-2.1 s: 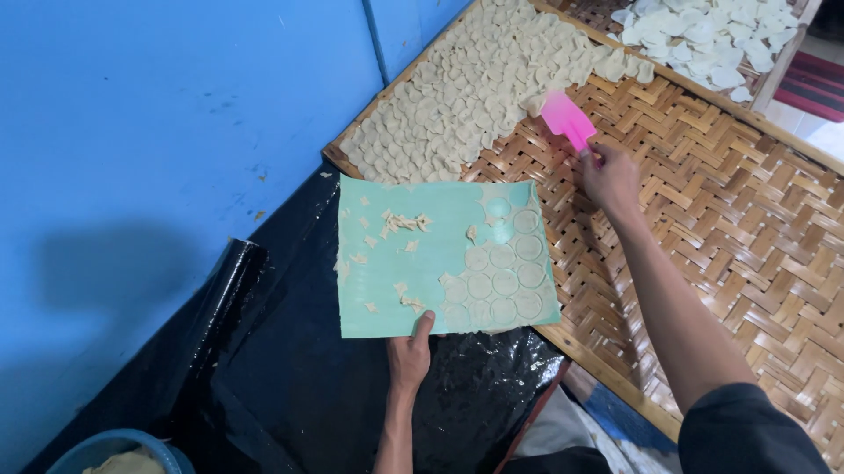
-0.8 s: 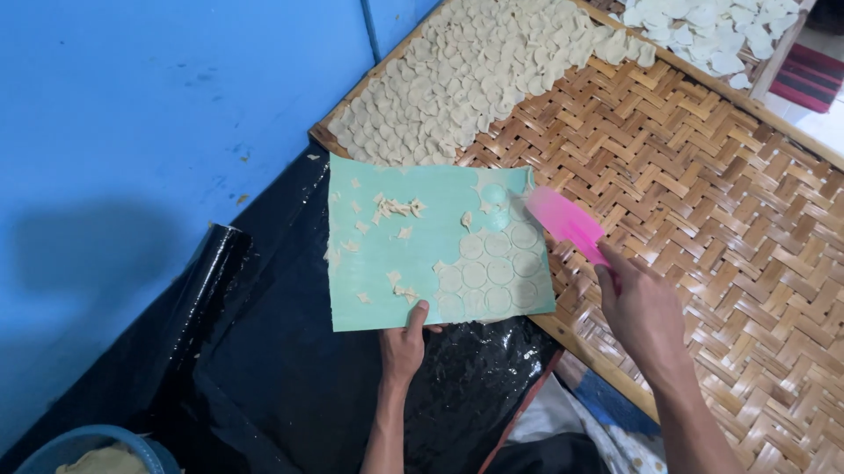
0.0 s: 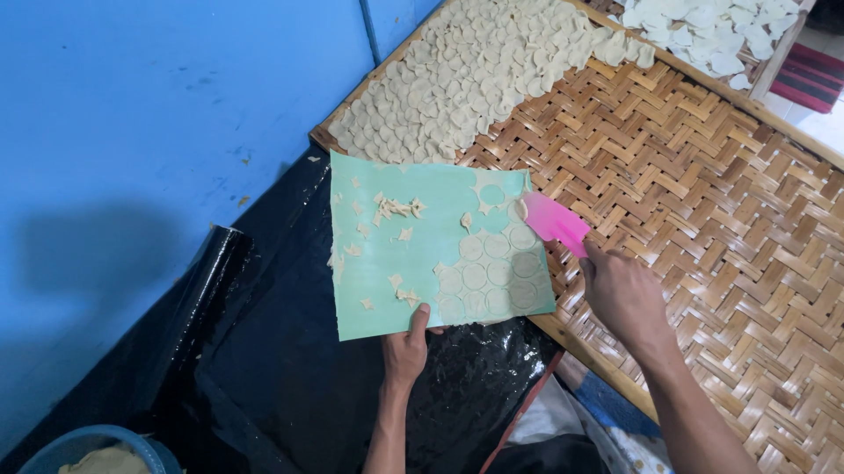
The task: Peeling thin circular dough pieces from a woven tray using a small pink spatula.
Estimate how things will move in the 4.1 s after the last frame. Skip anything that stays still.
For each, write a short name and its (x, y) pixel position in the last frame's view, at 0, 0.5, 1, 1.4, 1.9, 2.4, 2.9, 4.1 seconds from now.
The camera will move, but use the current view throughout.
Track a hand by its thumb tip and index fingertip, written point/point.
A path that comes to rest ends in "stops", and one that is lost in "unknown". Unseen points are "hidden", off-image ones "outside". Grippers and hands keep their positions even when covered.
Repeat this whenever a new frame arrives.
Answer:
green plastic sheet: (439, 245) (437, 245) (442, 246) (442, 244) (438, 243) (417, 241) stops
pink spatula: (559, 224) (548, 216) (572, 107) (561, 104) (573, 118) (555, 226) (551, 223) (538, 224)
round dough piece: (521, 209) (510, 199) (538, 86) (535, 88) (529, 91) hidden hidden hidden
round dough piece: (522, 237) (522, 237) (522, 237) (522, 237) (522, 237) (522, 237) (522, 237) (501, 213)
right hand: (583, 259)/(586, 248) (582, 253)/(577, 249) (585, 142)/(589, 131) (585, 139)/(583, 118) (593, 171)/(597, 143) (582, 268)/(585, 242) (579, 264)/(583, 237) (571, 260)/(570, 243)

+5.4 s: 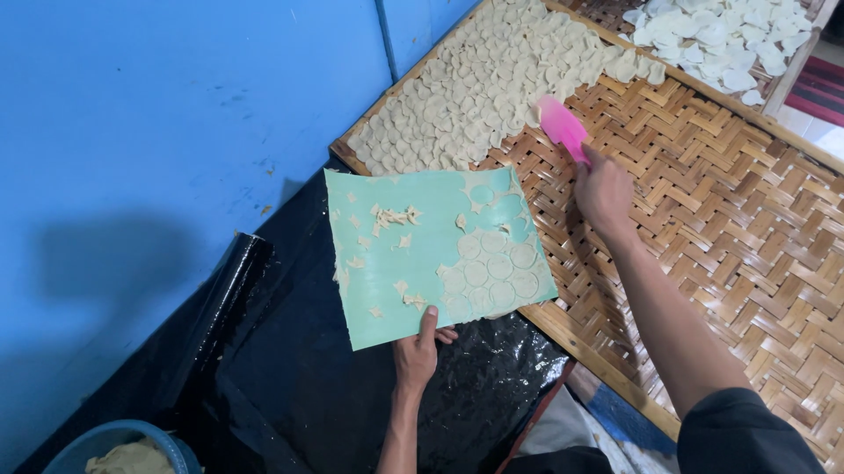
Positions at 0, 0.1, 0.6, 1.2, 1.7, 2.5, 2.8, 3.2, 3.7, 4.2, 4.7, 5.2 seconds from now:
pink spatula: (566, 129) (558, 131) (541, 225) (537, 247) (533, 250) (518, 239) (527, 226) (535, 247) (529, 251) (524, 244) (552, 176) (559, 139)
round dough piece: (493, 242) (493, 242) (493, 242) (493, 242) (493, 242) (493, 242) (493, 242) (493, 242) (488, 243) (489, 233) (519, 158) (524, 127)
right hand: (581, 164)/(585, 145) (587, 174)/(582, 144) (575, 262)/(574, 237) (573, 280)/(568, 263) (568, 284)/(564, 265) (563, 271)/(553, 250) (571, 263)/(560, 243) (572, 275)/(569, 258) (572, 283)/(564, 265) (572, 278)/(561, 276) (574, 213)/(577, 203) (577, 175)/(582, 158)

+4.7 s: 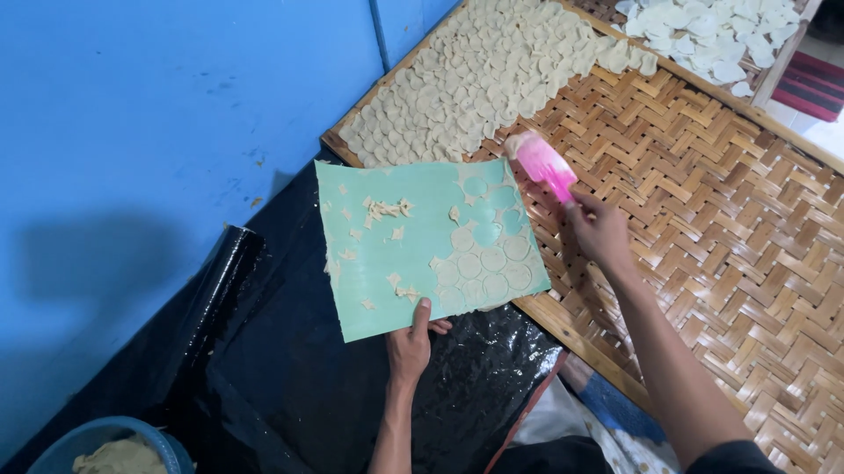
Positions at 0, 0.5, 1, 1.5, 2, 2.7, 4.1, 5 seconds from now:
green plastic sheet: (429, 242) (431, 243) (409, 237) (372, 233) stops
pink spatula: (547, 167) (554, 130) (540, 165) (513, 224) (510, 212) (503, 217) (518, 203) (550, 136)
round dough piece: (516, 145) (521, 115) hidden hidden hidden hidden hidden hidden
round dough piece: (516, 246) (516, 246) (516, 246) (516, 246) (516, 246) (516, 246) (481, 185) (518, 111)
left hand: (425, 301)/(438, 301) (425, 300)/(438, 303) (414, 297)/(428, 293) (400, 297)/(401, 282) (401, 297)/(396, 283) stops
right hand: (569, 205)/(572, 194) (572, 166)/(577, 149) (566, 211)/(570, 190) (547, 265)/(547, 243) (539, 257)/(541, 234) (537, 253)/(534, 233) (553, 245)/(544, 242) (579, 175)/(582, 165)

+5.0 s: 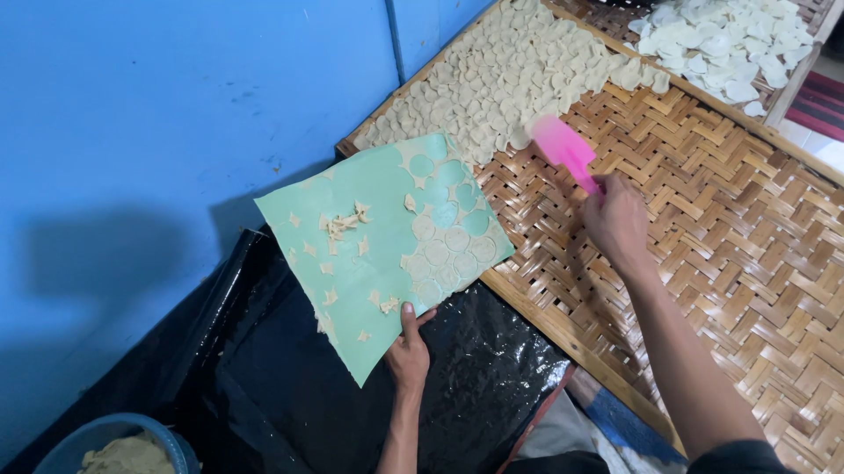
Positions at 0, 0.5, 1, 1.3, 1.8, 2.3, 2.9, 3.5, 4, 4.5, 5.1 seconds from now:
pink spatula: (567, 150) (479, 216) (469, 222) (468, 220) (474, 211) (466, 207) (476, 208) (471, 221) (482, 224) (463, 236) (481, 233)
round dough piece: (423, 228) (423, 228) (423, 228) (423, 228) (423, 228) (423, 228) (423, 228) (431, 231) (441, 233) (418, 237) (439, 242)
right hand: (595, 190)/(599, 180) (518, 251)/(513, 227) (512, 249)/(502, 226) (513, 243)/(502, 225) (518, 234)/(510, 212) (511, 225)/(497, 203) (516, 224)/(507, 205) (512, 236)/(504, 218) (526, 242)/(519, 229) (508, 254)/(496, 241) (519, 258)/(516, 237)

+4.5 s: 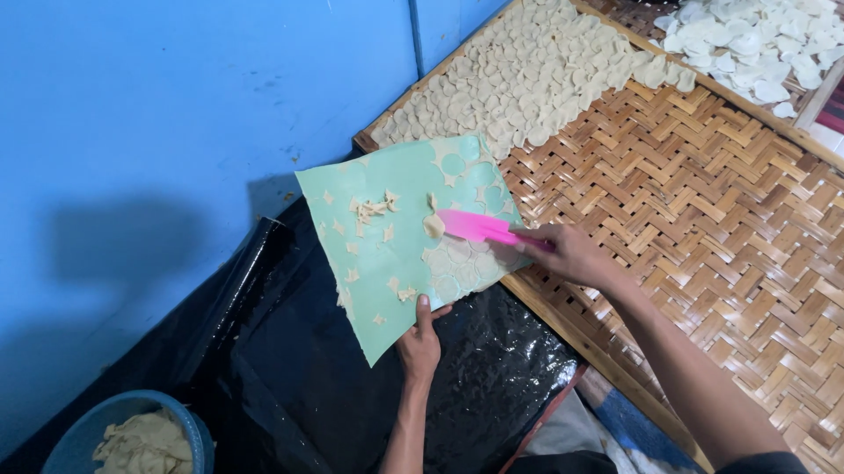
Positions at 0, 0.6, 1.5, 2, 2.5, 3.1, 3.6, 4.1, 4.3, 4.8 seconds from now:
pink spatula: (479, 228) (498, 225) (501, 192) (504, 222) (507, 233) (494, 236) (513, 207) (434, 184) (456, 184) (504, 149)
round dough piece: (434, 226) (454, 232) (454, 232) (454, 232) (454, 232) (454, 232) (454, 232) (453, 231) (453, 231) (509, 181)
right hand: (524, 247)/(511, 234) (534, 251)/(533, 230) (538, 224)/(536, 202) (547, 250)/(543, 233) (546, 259)/(545, 241) (526, 264)/(529, 248) (515, 259)/(529, 260) (457, 231)/(465, 225) (463, 228)/(468, 221) (517, 192)/(516, 185)

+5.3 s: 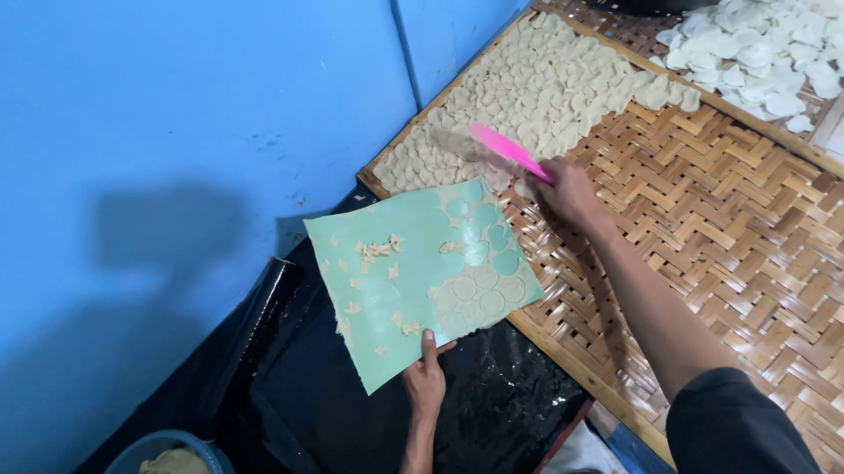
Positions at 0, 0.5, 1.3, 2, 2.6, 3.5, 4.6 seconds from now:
pink spatula: (509, 150) (512, 145) (533, 279) (519, 283) (533, 279) (576, 188) (557, 300)
round dough piece: (506, 263) (506, 263) (506, 263) (478, 280) (490, 260) (535, 179) (541, 180)
right hand: (528, 184)/(530, 176) (531, 176)/(542, 172) (566, 314)/(567, 294) (554, 313)/(552, 298) (573, 300)/(572, 320) (603, 224)/(605, 204) (595, 344)/(591, 319)

